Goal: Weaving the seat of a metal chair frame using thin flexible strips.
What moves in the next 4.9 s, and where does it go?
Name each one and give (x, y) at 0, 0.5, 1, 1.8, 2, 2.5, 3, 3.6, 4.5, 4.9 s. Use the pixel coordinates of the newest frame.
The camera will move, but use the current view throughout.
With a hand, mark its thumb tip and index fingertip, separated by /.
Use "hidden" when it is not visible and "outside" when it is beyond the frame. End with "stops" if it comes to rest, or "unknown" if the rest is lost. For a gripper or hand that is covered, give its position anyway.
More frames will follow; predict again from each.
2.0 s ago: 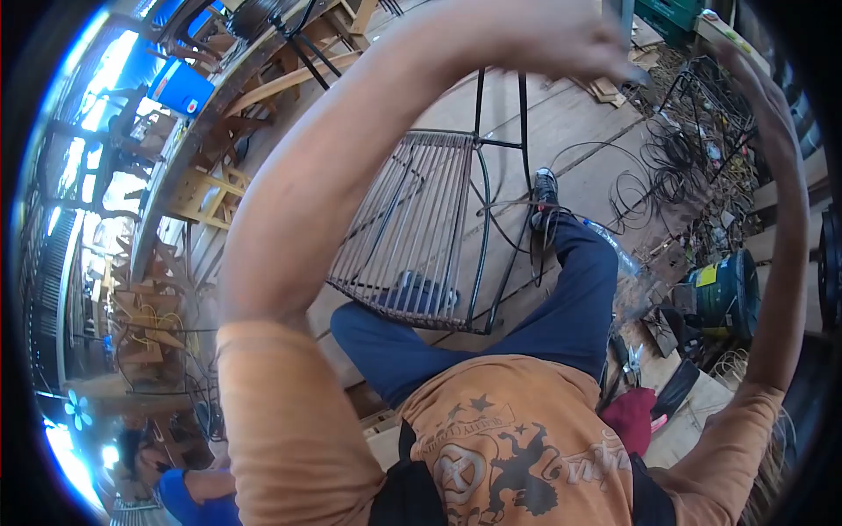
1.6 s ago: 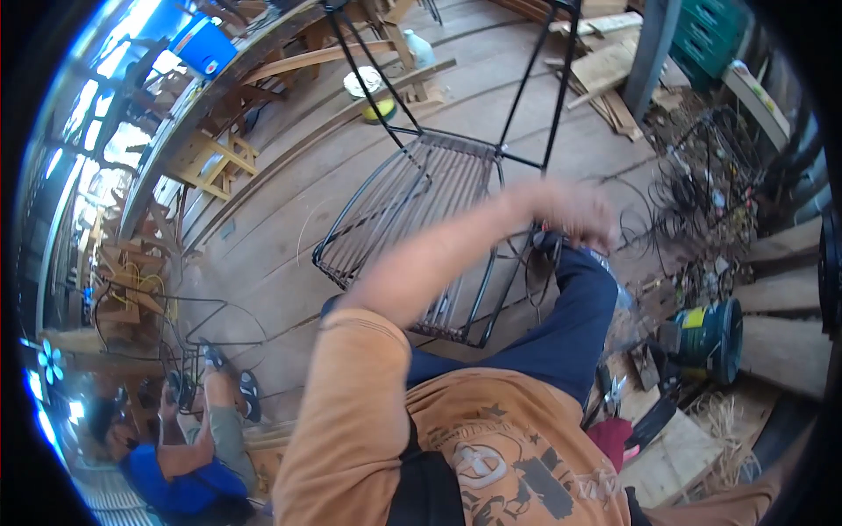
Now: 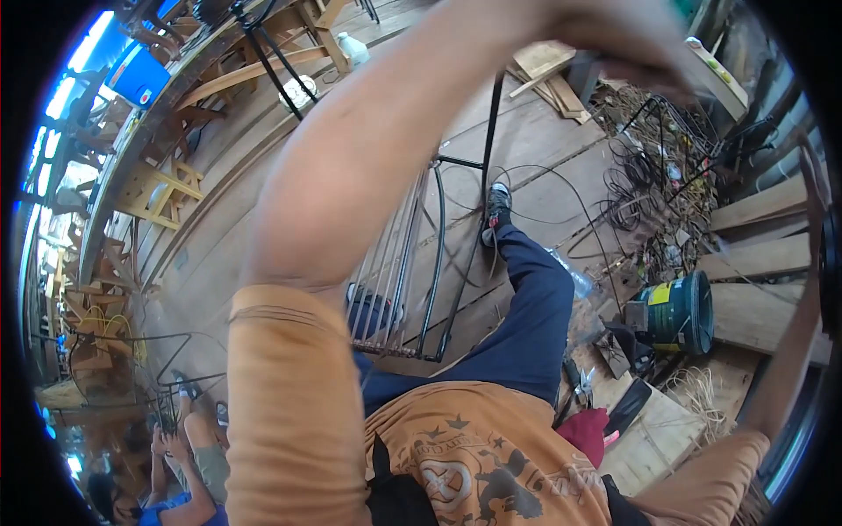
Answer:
long brown weaving strip: (697, 131) (465, 88) (468, 251) (487, 263) (487, 231) (478, 303) (482, 302) (482, 315) (464, 308) (500, 305)
red cap: (585, 434) (585, 434) (585, 434) (585, 434) (585, 434) (585, 434) (585, 434) (598, 449) (621, 420) (621, 420)
black-handled scissors: hidden hidden hidden hidden hidden hidden hidden (571, 409) (571, 395) (589, 424)
left hand: (713, 87)/(677, 97) (361, 80)/(362, 69) (517, 357)/(513, 358) (458, 248)/(467, 246) (389, 204)/(419, 208) (486, 328)/(487, 323) (478, 332)/(479, 326) (467, 339)/(470, 332) (461, 337)/(463, 332) (510, 340)/(510, 332)
right hand: (795, 160)/(794, 141) (729, 224)/(729, 217) (451, 206)/(440, 211) (478, 273)/(499, 233) (606, 342)/(612, 332) (549, 387)/(554, 383) (576, 389)/(582, 383) (629, 448)/(636, 440) (566, 381)/(576, 384) (592, 402)/(595, 390)

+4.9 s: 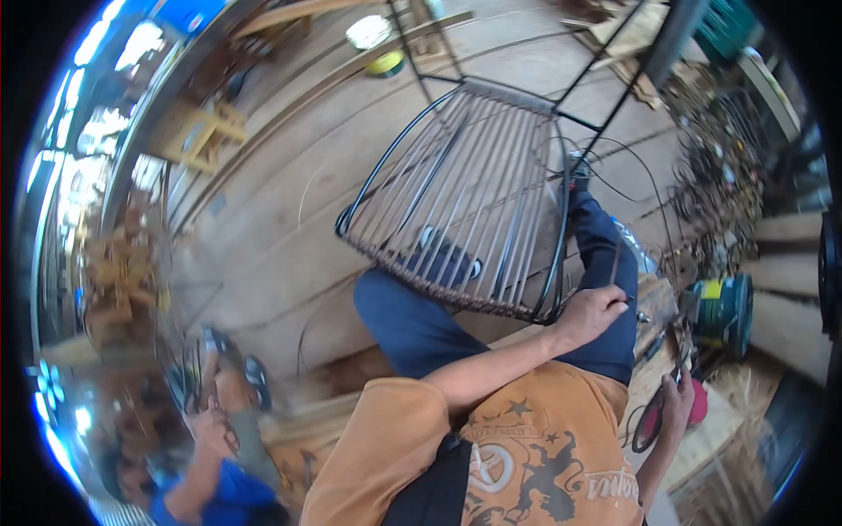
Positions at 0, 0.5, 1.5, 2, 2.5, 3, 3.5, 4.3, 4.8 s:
long brown weaving strip: (616, 270) (617, 261) (620, 277) (623, 278) (619, 278) (612, 264) (547, 254) (480, 284) (525, 286)
black-handled scissors: (660, 401) (658, 373) (630, 348) (632, 353) (634, 335) hidden hidden (514, 302) (530, 304)
left hand: (623, 306)/(621, 298) (632, 289)/(632, 288) (619, 312)/(618, 312) (628, 317)/(623, 321) (620, 313)/(616, 316) (623, 314)/(619, 312) (566, 289)/(560, 286) (479, 297)/(476, 293) (511, 289)/(507, 286)
right hand: (668, 379)/(669, 368) (649, 352)/(644, 343) (623, 328)/(620, 330) (624, 333)/(620, 337) (624, 340)/(628, 337) (652, 353)/(659, 343) (584, 276)/(577, 262) (506, 273)/(497, 267) (549, 289)/(529, 279)

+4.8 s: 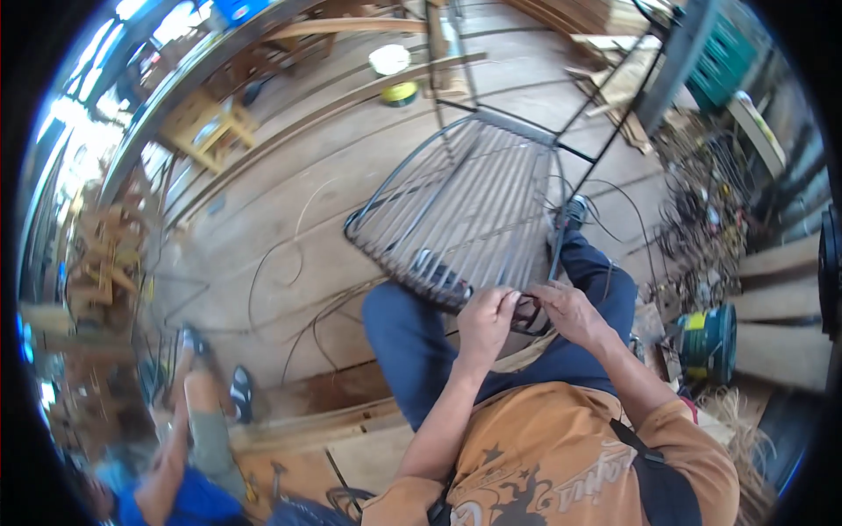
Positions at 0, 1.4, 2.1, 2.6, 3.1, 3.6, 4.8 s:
long brown weaving strip: (526, 295) (546, 159) (564, 267) (388, 388) (376, 398) (392, 388) (384, 396)
left hand: (514, 294)/(509, 292) (546, 160)/(547, 148) (614, 353)/(615, 349) (353, 401)/(354, 399) (360, 418)/(361, 418) (367, 421)/(364, 418) (369, 421)/(365, 419)
right hand: (547, 300)/(529, 290) (544, 158)/(542, 152) (580, 203)/(565, 205) (503, 267)/(497, 281) (400, 400)/(408, 388) (165, 364)/(152, 342) (91, 297)/(101, 291)

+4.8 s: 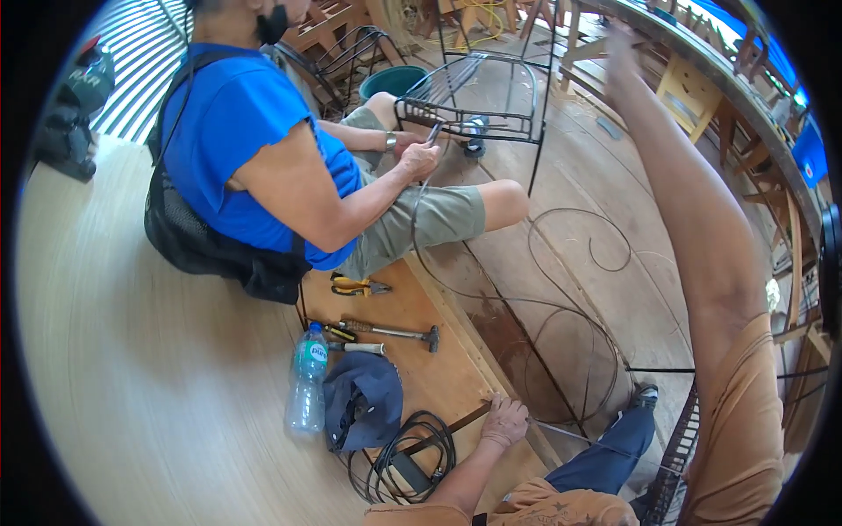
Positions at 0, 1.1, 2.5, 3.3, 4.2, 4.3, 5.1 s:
long brown weaving strip: (566, 431) (557, 429) (523, 416) (514, 413) (521, 416) stops
left hand: (527, 417)/(525, 411) (524, 417)/(520, 411) (500, 402)/(498, 397) (505, 404)/(502, 400) (497, 405)/(496, 398) (499, 405)/(498, 399) (488, 406)/(486, 402)
right hand: (627, 27)/(613, 36) (605, 164)/(597, 181) (718, 442)/(735, 436) (709, 475)/(714, 466) (724, 465)/(729, 466) (729, 466)/(734, 467) (769, 406)/(764, 393)

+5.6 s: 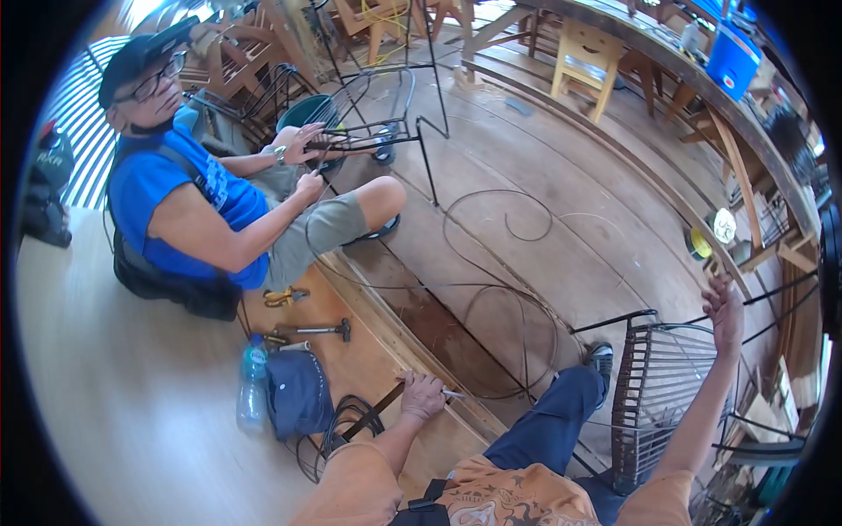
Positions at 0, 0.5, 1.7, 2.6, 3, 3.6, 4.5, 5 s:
long brown weaving strip: (467, 397) (484, 396) (491, 381) (565, 351) (605, 387) (580, 448) (660, 420) (657, 427)
left hand: (441, 391)/(437, 386) (446, 389)/(441, 386) (439, 381)/(434, 377) (349, 349)/(346, 337) (409, 397)/(415, 375) (513, 466)/(491, 460) (691, 443)/(684, 448) (678, 455)/(668, 452)
right hand: (731, 282)/(716, 275) (623, 456)/(618, 446) (669, 456)/(658, 453) (636, 462)/(620, 461) (651, 442)/(648, 438) (699, 447)/(698, 445) (706, 453)/(698, 449) (711, 413)/(708, 411)

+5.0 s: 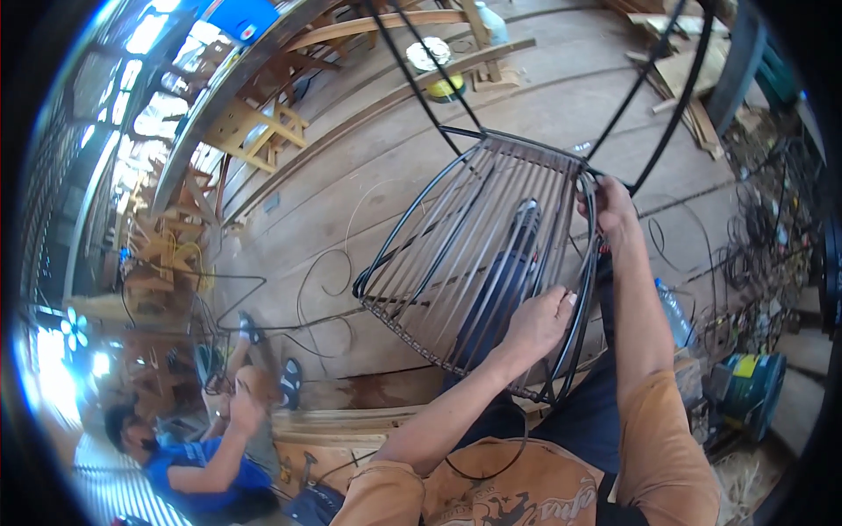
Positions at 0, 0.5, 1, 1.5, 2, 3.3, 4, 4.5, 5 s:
black metal chair frame with woven strips: (487, 250) (487, 250) (487, 250) (487, 250) (505, 255) (490, 300) stops
long brown weaving strip: (572, 263) (606, 280) (629, 310) (583, 254) (433, 348) stops
left hand: (576, 297)/(567, 303) (590, 311)/(580, 317) (596, 306)/(590, 308) (494, 349)/(488, 341) (388, 278)/(393, 283) (398, 365)/(402, 369) (413, 366)/(402, 366) stops
right hand: (603, 179)/(597, 183) (653, 260)/(645, 255) (735, 269)/(723, 260) (717, 133)/(731, 154) (552, 140)/(557, 133) (431, 239)/(429, 208) (435, 241)/(439, 211) (439, 231)/(437, 208) (440, 232)/(439, 209)

